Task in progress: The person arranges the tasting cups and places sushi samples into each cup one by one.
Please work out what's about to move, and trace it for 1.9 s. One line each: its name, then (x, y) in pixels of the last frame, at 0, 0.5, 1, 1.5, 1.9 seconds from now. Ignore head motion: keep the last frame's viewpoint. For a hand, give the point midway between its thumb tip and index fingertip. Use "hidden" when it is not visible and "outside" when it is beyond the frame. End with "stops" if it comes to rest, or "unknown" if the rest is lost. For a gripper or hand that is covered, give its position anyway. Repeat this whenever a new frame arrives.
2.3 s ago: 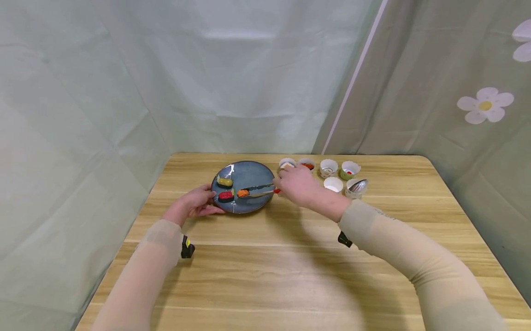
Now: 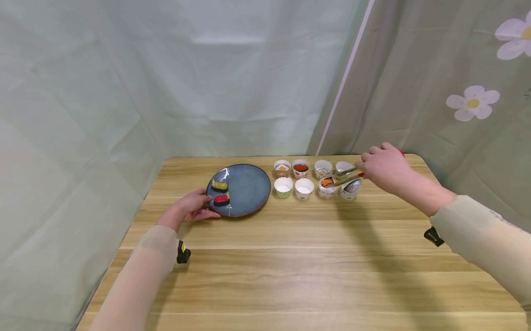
metal tongs with red handles: (352, 175) (350, 176) (349, 172) (351, 166) (351, 163)
right hand: (356, 175) (353, 174) (354, 172) (356, 165) (351, 164)

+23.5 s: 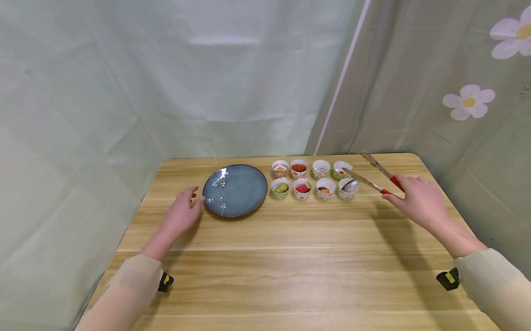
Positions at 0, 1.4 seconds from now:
metal tongs with red handles: (383, 181) (395, 202)
left hand: (190, 192) (206, 202)
right hand: (381, 194) (389, 216)

